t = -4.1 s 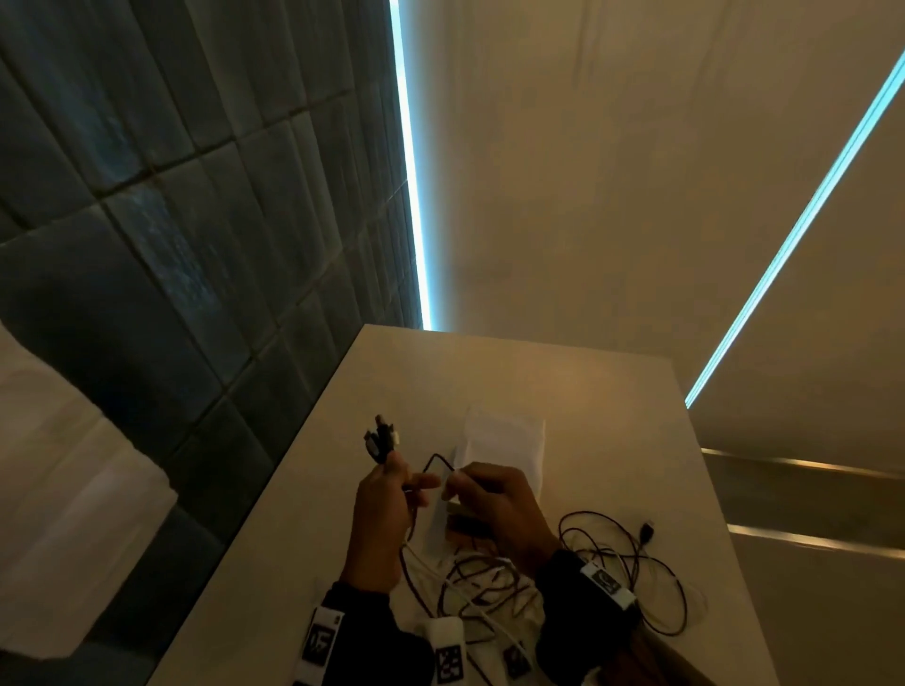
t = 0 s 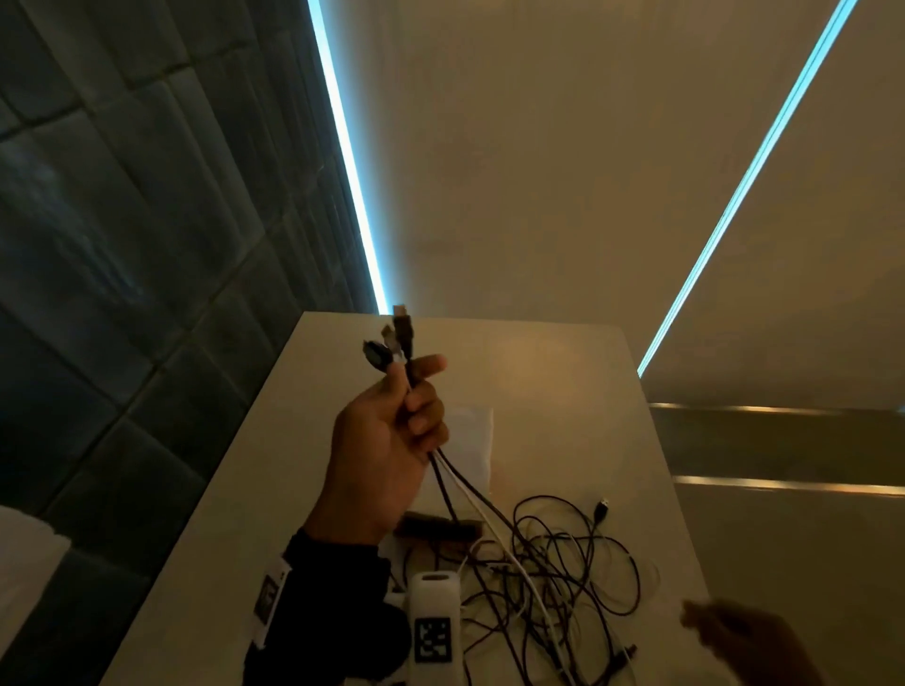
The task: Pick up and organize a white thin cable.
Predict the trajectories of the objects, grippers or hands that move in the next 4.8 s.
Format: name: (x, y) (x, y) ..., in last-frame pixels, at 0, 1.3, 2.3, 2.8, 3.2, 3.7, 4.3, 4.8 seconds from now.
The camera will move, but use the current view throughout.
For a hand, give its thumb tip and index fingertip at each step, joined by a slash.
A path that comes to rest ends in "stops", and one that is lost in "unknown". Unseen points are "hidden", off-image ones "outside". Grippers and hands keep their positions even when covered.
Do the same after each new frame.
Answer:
bundle of black and white USB cables: (416, 410) (435, 468) (353, 484) (373, 478) (373, 485) (365, 494) (387, 489) (377, 488)
black data cable: (495, 516) (476, 500) (474, 546) (446, 530) (449, 544) (455, 511) (428, 549) (446, 541)
left hand: (397, 364)/(439, 369) (446, 438)/(468, 466) (340, 430)/(356, 460) (360, 422)/(374, 455) (366, 426)/(379, 462) (359, 436)/(380, 463) (382, 430)/(394, 463) (369, 431)/(375, 471)
right hand: (690, 586)/(692, 609) (490, 496)/(481, 515) (510, 552)/(507, 573) (467, 538)/(460, 552) (467, 543)/(473, 569) (507, 525)/(496, 532) (440, 560)/(443, 564) (475, 548)/(472, 574)

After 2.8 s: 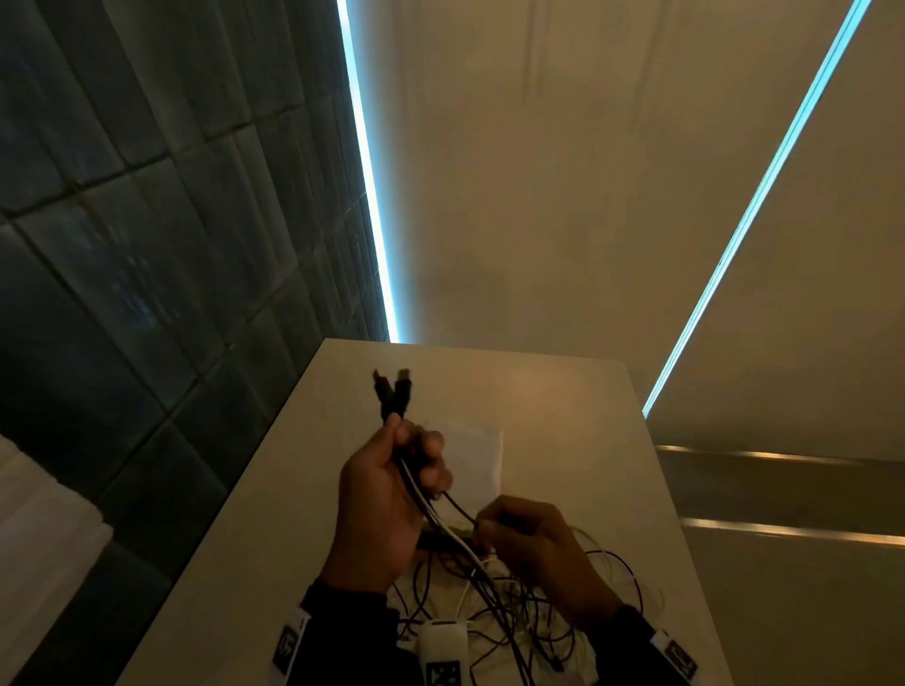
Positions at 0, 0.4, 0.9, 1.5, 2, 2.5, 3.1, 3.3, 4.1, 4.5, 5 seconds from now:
bundle of black and white USB cables: (406, 464) (406, 471) (396, 482) (416, 477) (408, 474) (395, 489) (391, 474) (397, 478) (409, 487) (409, 483) (390, 481)
black data cable: (467, 515) (467, 534) (471, 511) (450, 533) (463, 537) (465, 485) (438, 472) (443, 478) (450, 457) (443, 465) (431, 477)
left hand: (395, 417)/(409, 443) (400, 421)/(412, 450) (392, 432)/(410, 455) (412, 427)/(424, 453) (402, 427)/(408, 458) (390, 440)/(403, 466) (385, 419)/(395, 447) (390, 424)/(403, 454) (401, 436)/(417, 460) (399, 430)/(417, 459) (383, 428)/(395, 454)
right hand: (484, 528)/(478, 539) (481, 543)/(486, 566) (516, 534)/(506, 541) (459, 547)/(461, 553) (486, 555)/(483, 579) (507, 491)/(501, 499) (461, 539)/(458, 547) (466, 538)/(471, 567) (491, 478)/(488, 492) (445, 525)/(450, 541) (484, 576)/(485, 601)

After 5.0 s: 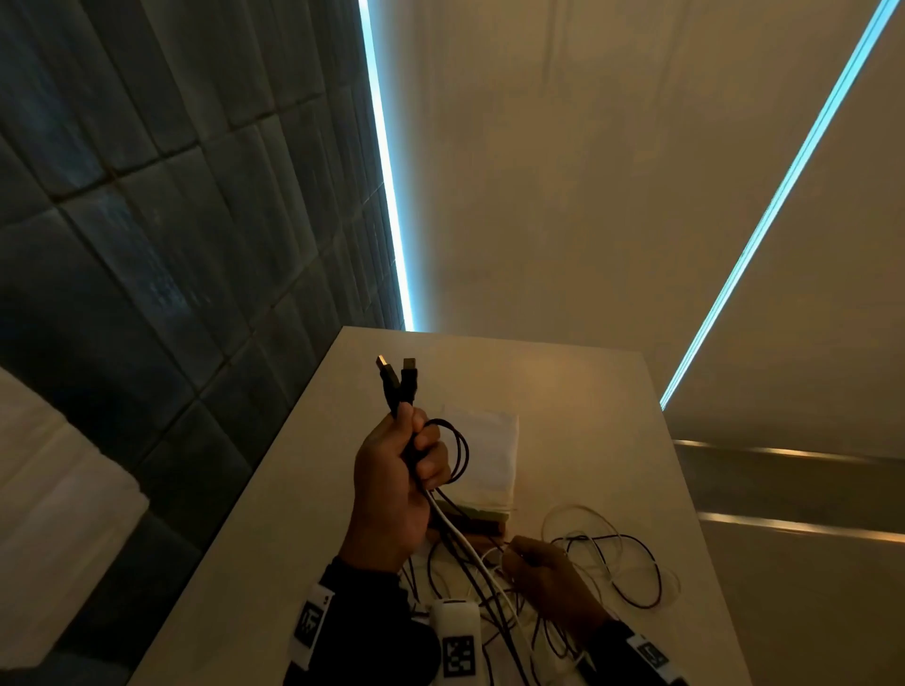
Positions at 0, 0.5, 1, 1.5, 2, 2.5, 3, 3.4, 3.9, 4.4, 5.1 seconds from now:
bundle of black and white USB cables: (412, 455) (430, 464) (438, 453) (417, 447) (414, 457) (426, 453) (412, 459) (401, 466) (427, 464) (410, 460) (416, 463)
black data cable: (450, 455) (466, 467) (472, 437) (453, 441) (447, 460) (469, 436) (449, 454) (432, 458) (456, 452) (446, 453) (447, 459)
left hand: (405, 405)/(417, 430) (425, 419)/(436, 439) (433, 406)/(447, 436) (411, 398)/(421, 427) (411, 405)/(423, 434) (418, 403)/(429, 429) (405, 409)/(416, 437) (396, 417)/(411, 440) (423, 416)/(439, 444) (404, 413)/(414, 438) (412, 416)/(428, 440)
right hand: (499, 554)/(500, 577) (532, 478)/(526, 493) (481, 487)/(481, 497) (495, 536)/(499, 548) (526, 493)/(517, 507) (470, 514)/(477, 521) (483, 543)/(482, 568) (502, 519)/(506, 535) (458, 484)/(460, 500) (477, 535)/(479, 557) (506, 440)/(508, 455)

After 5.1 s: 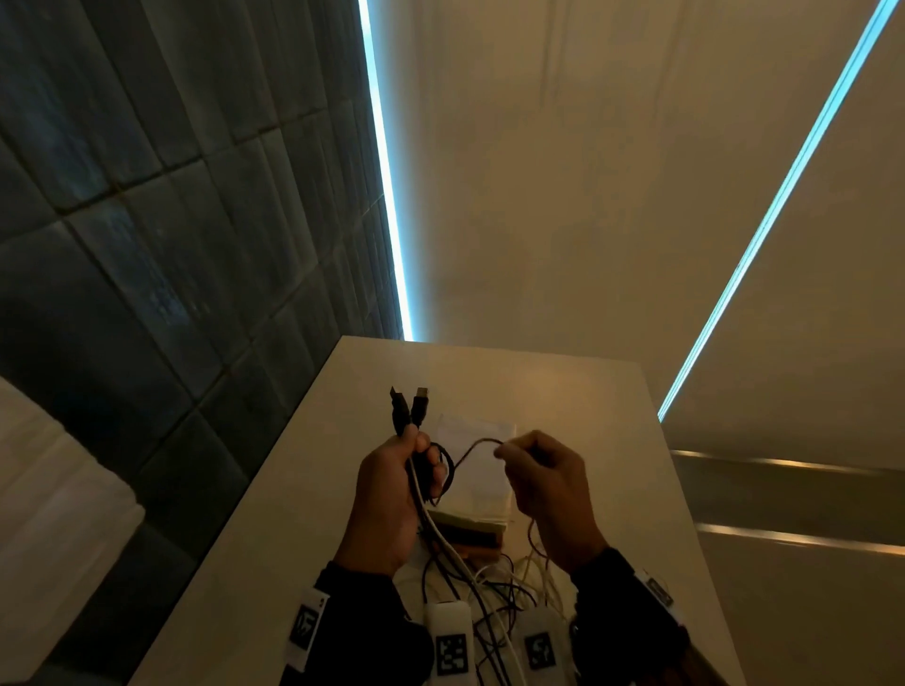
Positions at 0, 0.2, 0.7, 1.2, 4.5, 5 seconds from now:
bundle of black and white USB cables: (413, 474) (425, 473) (411, 471) (395, 477) (516, 497) (433, 485)
black data cable: (444, 470) (449, 466) (448, 465) (430, 469) (559, 513) (616, 522)
left hand: (410, 427)/(425, 451) (422, 426)/(442, 454) (406, 422)/(417, 445) (389, 426)/(401, 448) (521, 443)/(522, 483) (443, 438)/(482, 482)
right hand: (502, 451)/(505, 466) (467, 465)/(469, 484) (469, 534)/(470, 562) (496, 561)/(497, 583) (625, 546)/(600, 527) (779, 556)/(758, 567)

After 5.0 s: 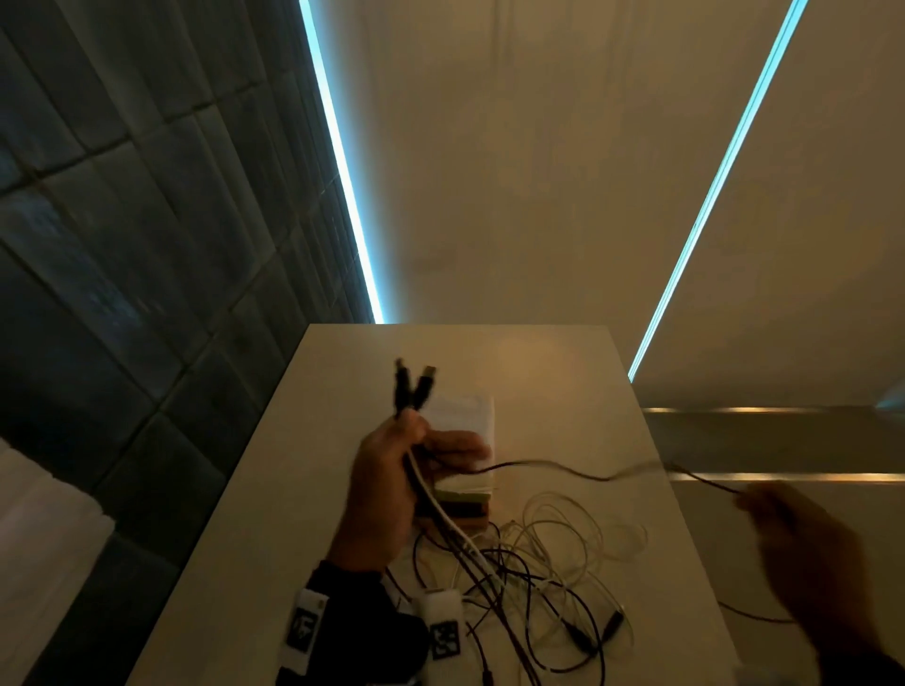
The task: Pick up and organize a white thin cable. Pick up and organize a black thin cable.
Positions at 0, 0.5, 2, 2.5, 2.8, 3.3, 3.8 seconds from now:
black data cable: (594, 477) (611, 585) hidden hidden hidden hidden hidden
thin black cable: (554, 622) (554, 622) (554, 622) (554, 622) (492, 523) (448, 453) (429, 474)
left hand: (419, 413)/(462, 451) (410, 400)/(419, 427) unknown

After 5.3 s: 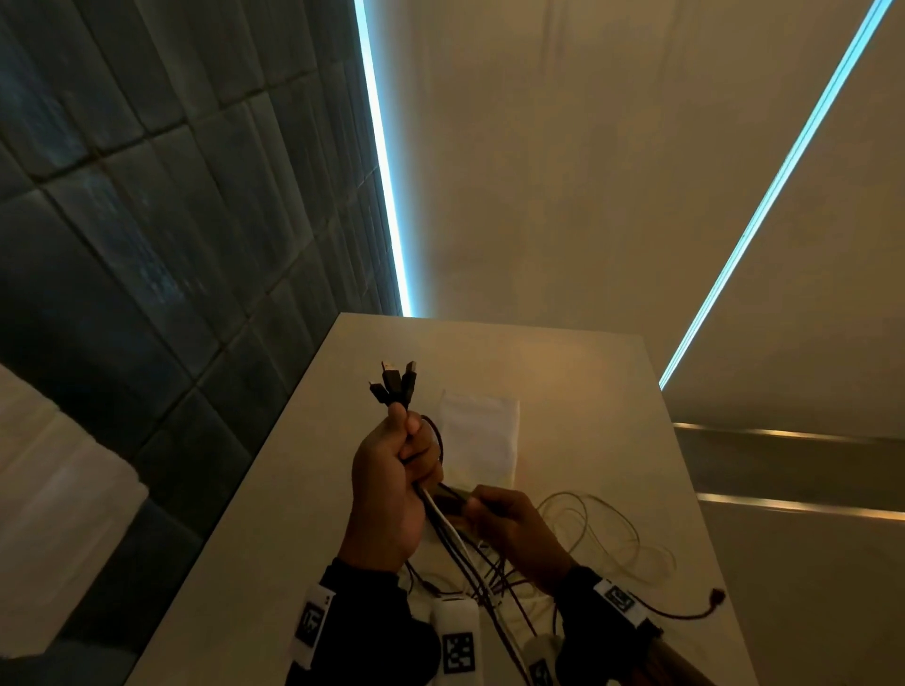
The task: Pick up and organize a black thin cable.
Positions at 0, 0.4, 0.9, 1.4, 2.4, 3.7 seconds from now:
bundle of black and white USB cables: (409, 460) (386, 449) (399, 459) (388, 450) (380, 460) (371, 459)
thin black cable: (452, 492) (454, 511) (449, 422) (424, 438) (437, 436) (409, 448)
left hand: (398, 405)/(414, 433) (377, 393)/(397, 425) (389, 403)/(409, 432) (374, 392)/(388, 423) (372, 404)/(391, 435) (358, 400)/(376, 433)
right hand: (467, 502)/(472, 525) (482, 534)/(479, 558) (481, 461)/(475, 473) (446, 497)/(452, 522) (474, 460)/(475, 474) (475, 515)/(477, 532)

